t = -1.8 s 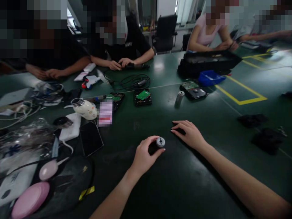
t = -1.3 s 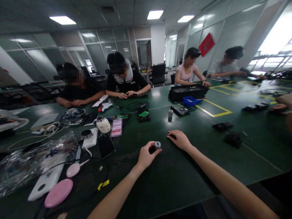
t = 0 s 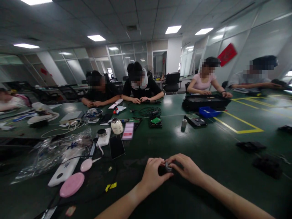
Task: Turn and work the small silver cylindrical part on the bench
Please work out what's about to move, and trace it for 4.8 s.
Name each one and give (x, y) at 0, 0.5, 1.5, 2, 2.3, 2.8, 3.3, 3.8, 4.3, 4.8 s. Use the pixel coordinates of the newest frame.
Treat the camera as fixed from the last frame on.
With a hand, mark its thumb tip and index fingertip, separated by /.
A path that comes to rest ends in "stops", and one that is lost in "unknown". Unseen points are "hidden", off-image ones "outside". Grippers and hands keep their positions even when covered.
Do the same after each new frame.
right hand: (171, 166)/(169, 165) (170, 170)/(169, 168) (180, 157)/(177, 154) (170, 167)/(169, 169) (172, 168)/(172, 169) (173, 174)/(169, 164) (180, 155)/(179, 149) (182, 158)/(181, 155) (173, 169)/(172, 171) (171, 168)/(173, 168)

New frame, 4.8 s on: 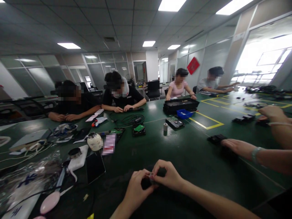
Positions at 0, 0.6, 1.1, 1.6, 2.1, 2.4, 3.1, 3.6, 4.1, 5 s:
left hand: (156, 186)/(153, 179) (157, 183)/(156, 173) (158, 188)/(156, 176) (158, 189)/(156, 177) (160, 191)/(155, 179) stops
right hand: (152, 177)/(155, 176) (163, 163)/(163, 162) (158, 171)/(160, 175) (155, 180)/(157, 180) (158, 173)/(163, 173) (163, 160)/(166, 161) (158, 173)/(161, 179) (157, 180)/(159, 185) (156, 181)/(158, 181) (163, 158)/(164, 160)

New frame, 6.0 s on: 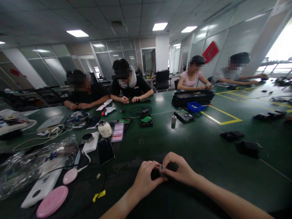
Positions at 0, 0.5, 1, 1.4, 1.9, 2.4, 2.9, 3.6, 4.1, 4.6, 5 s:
right hand: (163, 171)/(164, 169) (170, 152)/(172, 153) (171, 152)/(171, 153) (165, 168)/(169, 173) (163, 170)/(168, 178) (161, 171)/(167, 174) (170, 151)/(175, 153) (164, 166)/(171, 172) (163, 171)/(169, 178) (162, 175)/(163, 169) (164, 171)/(164, 171)

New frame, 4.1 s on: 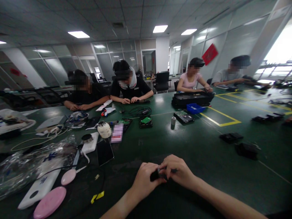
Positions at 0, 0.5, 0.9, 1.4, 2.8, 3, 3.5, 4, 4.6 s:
small silver cylindrical motor: (162, 173) (161, 172) (161, 172) (161, 172) (160, 172) (161, 172) (156, 166) (158, 171) (159, 173)
left hand: (165, 181)/(163, 172) (165, 181)/(163, 170) (165, 182)/(164, 170) (167, 183)/(164, 168) (165, 180)/(162, 167) (164, 179)/(162, 169) (159, 173)/(158, 163) (162, 180)/(162, 168) (163, 180)/(162, 172)
right hand: (162, 172)/(168, 179) (161, 176)/(162, 170) (163, 172)/(163, 172) (169, 157)/(169, 156) (162, 171)/(163, 172) (162, 172)/(163, 175) (167, 159)/(168, 161) (162, 167)/(168, 170) (159, 174)/(161, 172)

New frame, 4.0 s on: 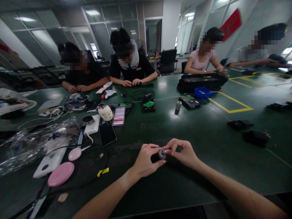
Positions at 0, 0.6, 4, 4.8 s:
right hand: (166, 151)/(173, 154) (163, 158)/(165, 156) (178, 152)/(168, 133) (165, 168)/(161, 154)

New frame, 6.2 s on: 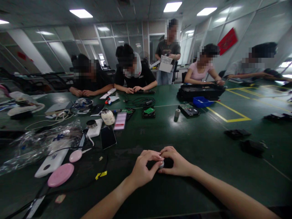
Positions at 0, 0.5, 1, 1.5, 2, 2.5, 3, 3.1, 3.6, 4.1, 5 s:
left hand: (161, 163)/(162, 160) (163, 163)/(162, 160) (159, 158)/(157, 154) (146, 152)/(148, 147) (161, 162)/(160, 160) (161, 164)/(165, 159) (162, 164)/(161, 157) (162, 163)/(162, 159) (162, 162)/(159, 155) (162, 162)/(162, 157) (144, 150)/(144, 145)

